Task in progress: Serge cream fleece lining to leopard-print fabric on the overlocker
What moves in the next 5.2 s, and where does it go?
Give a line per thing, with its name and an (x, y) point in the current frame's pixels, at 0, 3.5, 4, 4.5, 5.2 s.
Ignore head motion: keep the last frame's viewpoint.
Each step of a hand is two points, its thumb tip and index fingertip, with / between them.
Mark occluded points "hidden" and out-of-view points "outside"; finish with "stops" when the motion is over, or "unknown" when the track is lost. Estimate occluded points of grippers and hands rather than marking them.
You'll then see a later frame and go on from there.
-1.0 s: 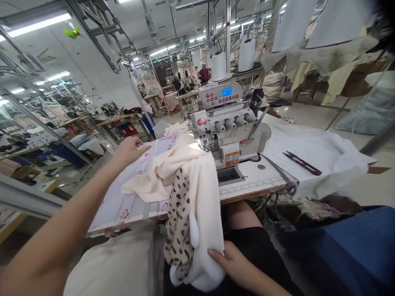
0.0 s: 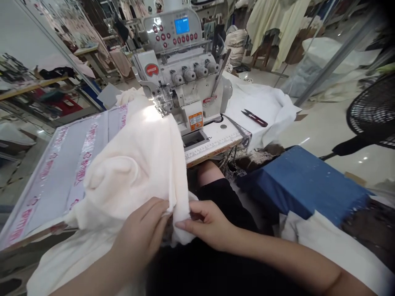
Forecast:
cream fleece and leopard-print fabric piece: (139, 173) (136, 151) (130, 149) (124, 139) (138, 139)
right hand: (176, 226)/(183, 229) (190, 173)/(185, 177) (187, 153)/(176, 155) (177, 132)/(166, 134) (159, 159)/(156, 159)

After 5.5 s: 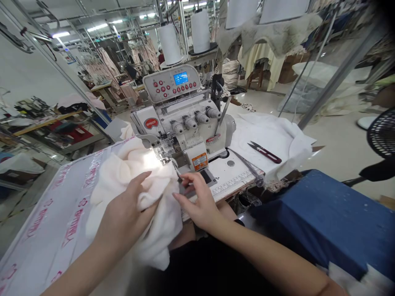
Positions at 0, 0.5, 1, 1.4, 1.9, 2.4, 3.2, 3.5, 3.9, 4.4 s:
cream fleece and leopard-print fabric piece: (137, 193) (136, 191) (137, 191) (136, 196) (141, 203) (127, 200) (146, 202) (141, 204) (138, 205) (136, 198)
left hand: (155, 198)/(148, 177) (155, 187)/(162, 178) (161, 192)/(171, 183) (163, 174)/(166, 174) unknown
right hand: (175, 196)/(178, 179) (182, 194)/(183, 183) (170, 210)/(183, 213) (168, 192)/(176, 195) (187, 254)/(178, 240) (147, 249)/(141, 248) (176, 213)/(172, 205) (180, 215)/(177, 210) (185, 220)/(200, 227) (183, 198)/(184, 206)

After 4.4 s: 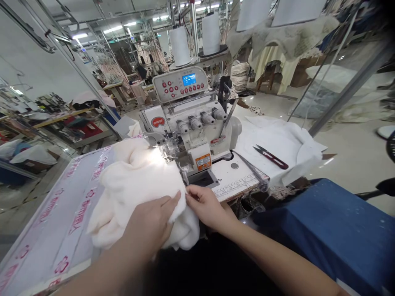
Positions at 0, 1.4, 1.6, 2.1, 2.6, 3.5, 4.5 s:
cream fleece and leopard-print fabric piece: (139, 193) (127, 221) (127, 221) (128, 223) (127, 235) (127, 241) (113, 279)
left hand: (165, 214)/(181, 196) outside outside outside outside outside unknown
right hand: (184, 196)/(185, 205) outside/(157, 275) outside outside outside outside outside

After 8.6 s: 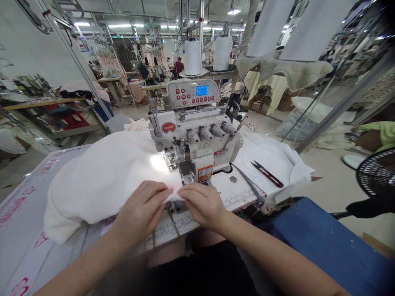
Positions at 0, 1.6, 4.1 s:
cream fleece and leopard-print fabric piece: (110, 179) (108, 176) outside
left hand: (163, 200)/(175, 191) (151, 184)/(169, 173) unknown
right hand: (187, 197)/(178, 198) (184, 184)/(176, 190) outside

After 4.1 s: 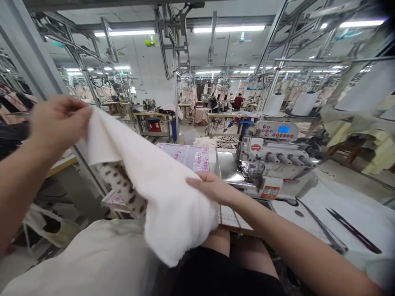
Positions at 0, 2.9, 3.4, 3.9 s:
right hand: (186, 180)/(185, 189) (208, 262)/(198, 257) (243, 277)/(241, 273) outside/(244, 293)

